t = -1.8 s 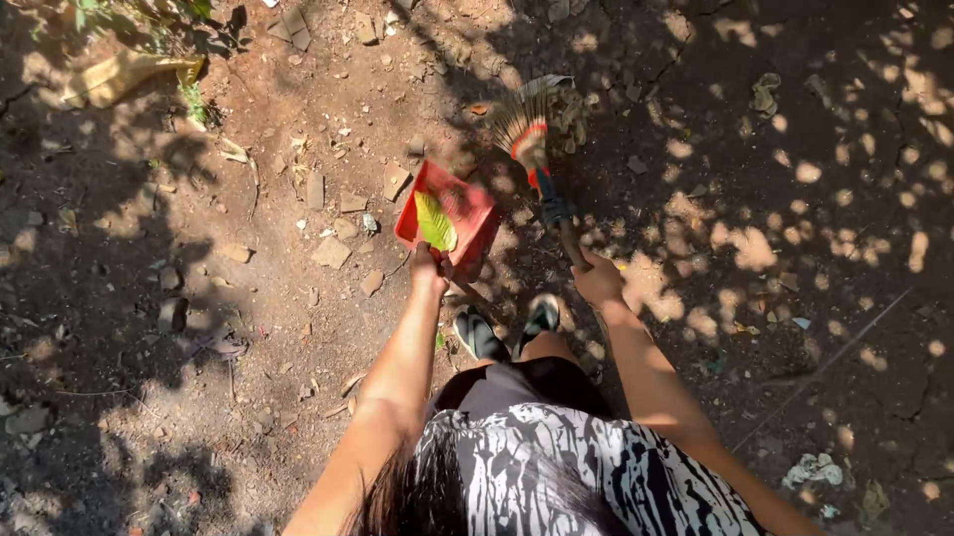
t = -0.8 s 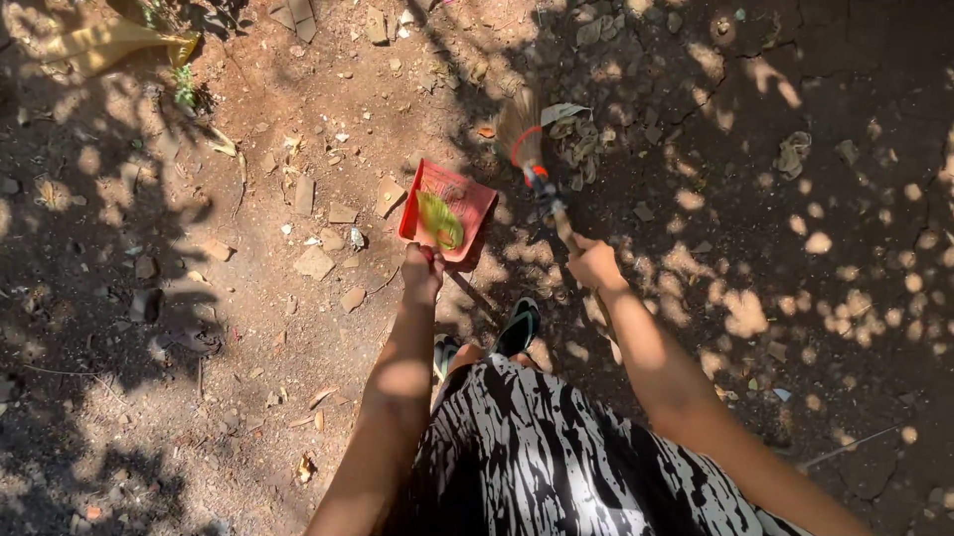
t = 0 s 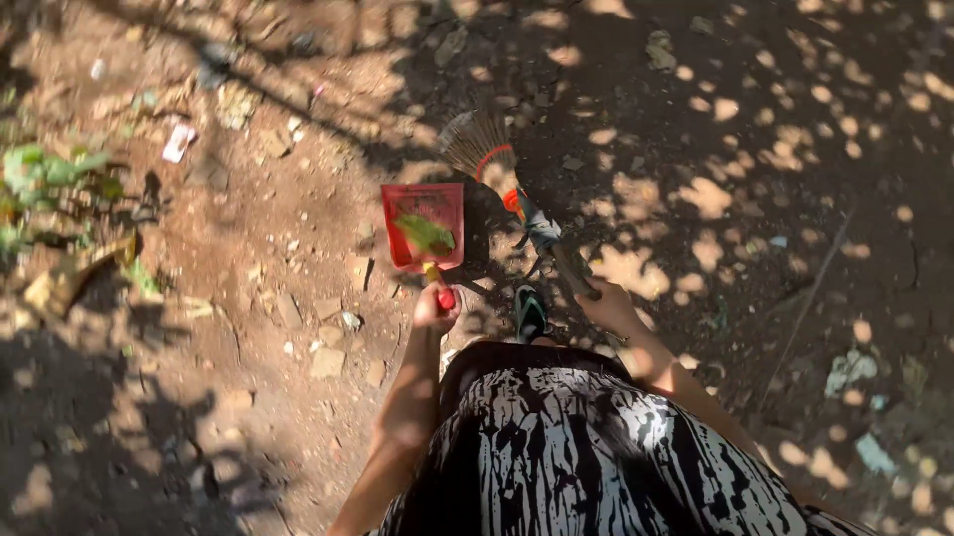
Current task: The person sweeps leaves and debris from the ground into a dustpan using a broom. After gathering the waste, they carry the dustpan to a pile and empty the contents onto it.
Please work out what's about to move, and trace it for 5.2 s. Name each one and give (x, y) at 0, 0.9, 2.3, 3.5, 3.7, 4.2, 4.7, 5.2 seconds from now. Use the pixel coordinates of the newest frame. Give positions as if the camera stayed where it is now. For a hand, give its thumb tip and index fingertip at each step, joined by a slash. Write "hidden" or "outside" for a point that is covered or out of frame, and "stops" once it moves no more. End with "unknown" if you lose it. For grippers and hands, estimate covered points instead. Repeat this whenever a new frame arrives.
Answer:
red dustpan with long handle: (423, 225) (696, 410) outside outside outside outside outside outside
stick broom with orange band: (513, 199) (749, 466) outside outside outside outside outside outside
left hand: (445, 282)/(442, 280) (643, 425)/(636, 426) outside outside outside outside outside outside
right hand: (575, 297)/(582, 279) outside outside outside outside outside outside outside

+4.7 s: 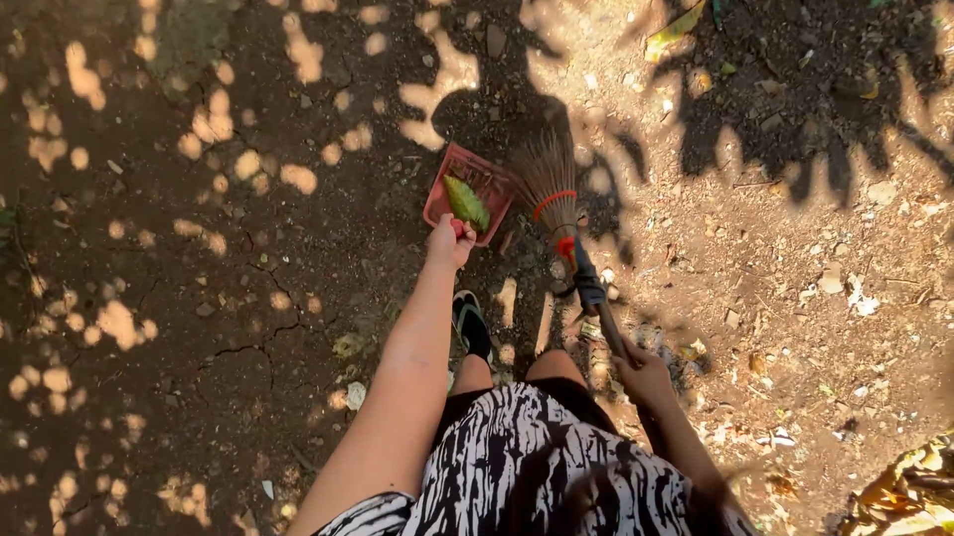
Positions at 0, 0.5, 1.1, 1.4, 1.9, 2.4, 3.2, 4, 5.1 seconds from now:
red dustpan with long handle: (470, 195) (485, 247) (499, 363) (487, 373) (441, 377) (362, 389) (302, 285) (198, 145) (209, 29)
stick broom with orange band: (566, 247) (618, 222) (584, 340) (583, 371) (544, 392) (485, 398) (363, 189) (231, 27) outside
left hand: (446, 213)/(452, 217) (450, 324)/(463, 323) (479, 383)/(490, 397) (463, 407)/(477, 415) (430, 415)/(439, 416) (373, 425)/(385, 420) (302, 314)/(317, 313) (197, 175)/(210, 172) (204, 67)/(216, 70)
right hand: (613, 359)/(619, 336) (674, 317)/(676, 295) (654, 403)/(652, 383) (673, 457)/(666, 429) (661, 471)/(651, 440) (608, 469)/(600, 435) (484, 240)/(487, 227) (317, 69)/(314, 47) outside

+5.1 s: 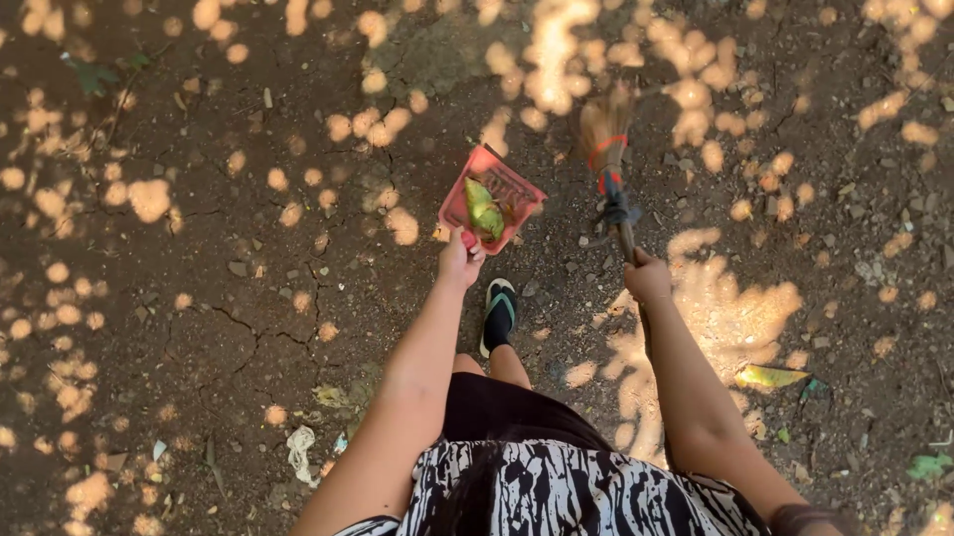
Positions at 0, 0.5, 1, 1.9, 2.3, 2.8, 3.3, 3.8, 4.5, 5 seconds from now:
red dustpan with long handle: (490, 199) (511, 190) (506, 184) (391, 204) (269, 279) (192, 257) (143, 163) (116, 128) (108, 136) (77, 143)
stick broom with orange band: (610, 182) (603, 220) (581, 238) (482, 132) (308, 141) (191, 77) outside (171, 54) (149, 81) (76, 25)
left hand: (461, 221)/(468, 230) (483, 192)/(486, 201) (493, 194)/(495, 209) (366, 249)/(381, 255) (273, 255)/(274, 251) (182, 249)/(195, 248) (129, 184)/(130, 180) (132, 165)/(137, 157) (118, 173)/(125, 161) (109, 172)/(112, 169)
right hand: (626, 264)/(636, 245) (644, 332)/(651, 314) (640, 339)/(640, 320) (571, 244)/(588, 251) (437, 211)/(456, 214) (322, 129)/(321, 110) outside (248, 34)/(246, 31) (220, 49)/(223, 47) (156, 18)/(160, 13)

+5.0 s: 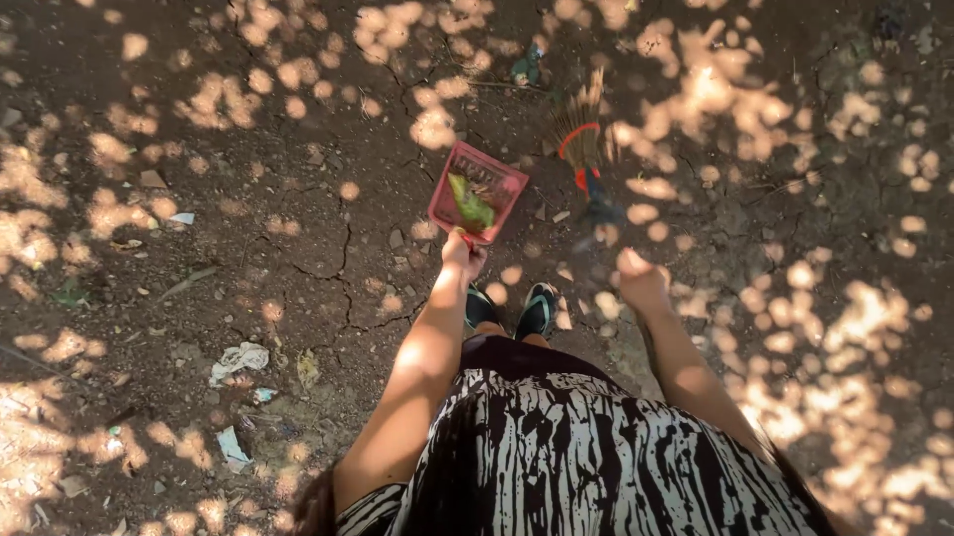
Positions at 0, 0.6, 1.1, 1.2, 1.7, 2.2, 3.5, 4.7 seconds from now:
red dustpan with long handle: (477, 192) (450, 207) (419, 153) (405, 138) (318, 87) (264, 124) (41, 221) (77, 185)
stick broom with orange band: (586, 177) (543, 237) (510, 173) (501, 162) (445, 46) (321, 9) outside (14, 110)
left hand: (459, 223)/(465, 231) (436, 229)/(438, 240) (398, 192)/(399, 192) (385, 178)/(390, 175) (329, 125)/(337, 127) (272, 157)/(284, 159) (59, 237)/(62, 224) (118, 190)/(114, 166)
right hand: (618, 259)/(622, 252) (601, 329)/(600, 313) (580, 278)/(582, 255) (573, 270)/(575, 247) (539, 153)/(545, 143) (456, 59)/(460, 59) outside (28, 35)/(16, 40)

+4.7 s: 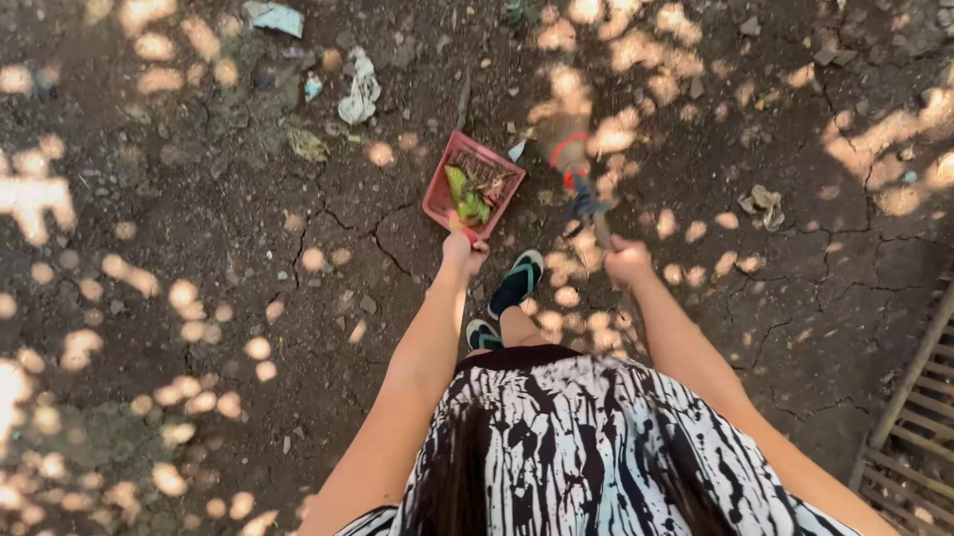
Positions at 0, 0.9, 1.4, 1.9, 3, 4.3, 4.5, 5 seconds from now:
red dustpan with long handle: (474, 185) (447, 236) (388, 215) (367, 121) (377, 124) (137, 262) (86, 254) outside
stick broom with orange band: (574, 180) (517, 253) (488, 162) (441, 77) (456, 87) (141, 103) (48, 59) outside
left hand: (449, 211)/(466, 226) (429, 265)/(437, 271) (375, 247)/(387, 253) (352, 152)/(365, 153) (366, 155)/(374, 159) (176, 266)/(187, 267) (124, 239)/(136, 239) outside
right hand: (605, 248)/(614, 231) (577, 339)/(581, 315) (554, 260)/(558, 236) (504, 148)/(501, 127) (554, 159)/(568, 162) (298, 136)/(320, 139) (222, 86)/(248, 90) (47, 76)/(76, 70)

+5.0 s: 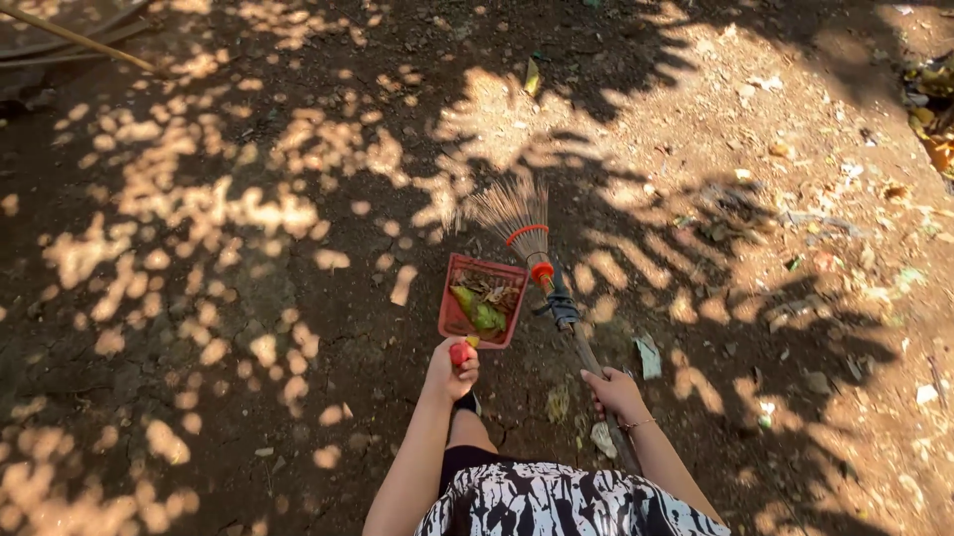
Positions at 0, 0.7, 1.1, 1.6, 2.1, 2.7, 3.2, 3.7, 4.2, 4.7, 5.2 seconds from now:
red dustpan with long handle: (481, 301) (433, 139) (443, 84) outside outside outside outside outside outside outside (498, 13)
stick broom with orange band: (543, 272) (490, 131) (494, 72) outside outside outside outside outside outside outside (548, 33)
long narrow yellow-green leaf: (532, 77) (532, 77) (532, 77) (532, 77) (532, 77) outside outside outside outside outside (504, 30)
left hand: (462, 336)/(465, 345) (421, 175)/(424, 178) (427, 104)/(430, 112) (458, 8)/(457, 12) outside outside outside (484, 2)/outside outside (486, 18)/(482, 19) (494, 31)/(491, 34)
right hand: (582, 372)/(593, 386) (516, 213)/(522, 229) (516, 138)/(522, 155) (539, 50)/(543, 67) (568, 17)/(577, 18) (543, 12)/(552, 19) (554, 6)/(561, 11) outside (534, 13)/(538, 22) (567, 21)/(574, 24) (566, 61)/(572, 65)

